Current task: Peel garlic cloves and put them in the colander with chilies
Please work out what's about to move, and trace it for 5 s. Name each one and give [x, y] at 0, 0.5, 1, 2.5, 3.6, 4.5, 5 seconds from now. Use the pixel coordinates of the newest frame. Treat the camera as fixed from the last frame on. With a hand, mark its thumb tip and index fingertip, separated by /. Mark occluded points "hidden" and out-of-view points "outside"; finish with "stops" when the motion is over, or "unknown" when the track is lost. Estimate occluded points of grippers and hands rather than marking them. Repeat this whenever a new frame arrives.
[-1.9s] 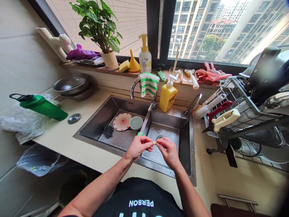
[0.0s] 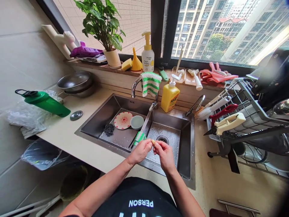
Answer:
garlic clove: [153, 143] [152, 144] [151, 144] [151, 144] [158, 139] [153, 141] [153, 143]
left hand: [154, 142]/[153, 150] [152, 143]/[151, 150] [151, 142]/[147, 150] [152, 145]/[151, 152] [152, 147]/[151, 151] [153, 142]/[150, 150] [153, 146]/[151, 153]
right hand: [155, 142]/[152, 144] [153, 143]/[151, 145] [152, 144]/[151, 146] [152, 144]/[150, 146] [159, 142]/[158, 136] [154, 143]/[151, 140] [154, 145]/[152, 141]

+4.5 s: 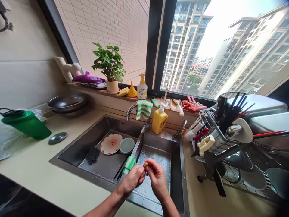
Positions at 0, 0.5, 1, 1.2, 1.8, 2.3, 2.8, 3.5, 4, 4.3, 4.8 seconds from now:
garlic clove: [145, 165] [145, 166] [141, 177] [137, 185] [134, 189] [135, 172] [134, 166] [135, 167] [137, 168] [138, 169] [138, 171]
left hand: [145, 166]/[141, 176] [146, 169]/[142, 179] [141, 182]/[137, 189] [137, 185]/[132, 198] [133, 192]/[126, 203] [135, 173]/[129, 182] [133, 169]/[128, 175] [135, 166]/[130, 175] [136, 168]/[131, 178] [134, 179]/[130, 179] [135, 177]/[131, 179]
right hand: [146, 167]/[144, 163] [146, 169]/[144, 164] [142, 181]/[141, 175] [135, 189]/[135, 186] [135, 196]/[134, 185] [134, 175]/[133, 168] [133, 168]/[133, 163] [133, 168]/[133, 167] [134, 170]/[135, 171] [135, 171]/[137, 171] [136, 172]/[137, 171]

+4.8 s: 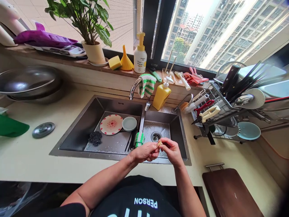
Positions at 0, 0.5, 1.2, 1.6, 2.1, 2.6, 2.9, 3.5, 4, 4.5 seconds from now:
left hand: [160, 149]/[156, 151] [160, 147]/[155, 152] [159, 147]/[154, 156] [158, 147]/[154, 154] [155, 147]/[156, 150] [158, 145]/[153, 155] [157, 143]/[153, 151] [157, 143]/[156, 149] stops
right hand: [159, 145]/[158, 144] [158, 146]/[158, 146] [160, 146]/[159, 146] [158, 145]/[156, 145] [162, 143]/[159, 139] [159, 144]/[154, 143] [157, 142]/[153, 141] [161, 139]/[159, 137] stops

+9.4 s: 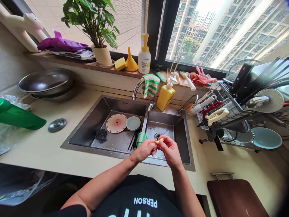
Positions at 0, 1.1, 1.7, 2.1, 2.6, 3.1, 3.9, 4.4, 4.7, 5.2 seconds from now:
garlic clove: [160, 140] [158, 142] [156, 143] [156, 141] [155, 141] [153, 140] [157, 143] stops
right hand: [160, 141]/[160, 138] [161, 143]/[160, 141] [157, 144]/[157, 144] [157, 142]/[156, 143] [157, 141]/[156, 142] [155, 142]/[154, 142] [159, 143]/[156, 144] stops

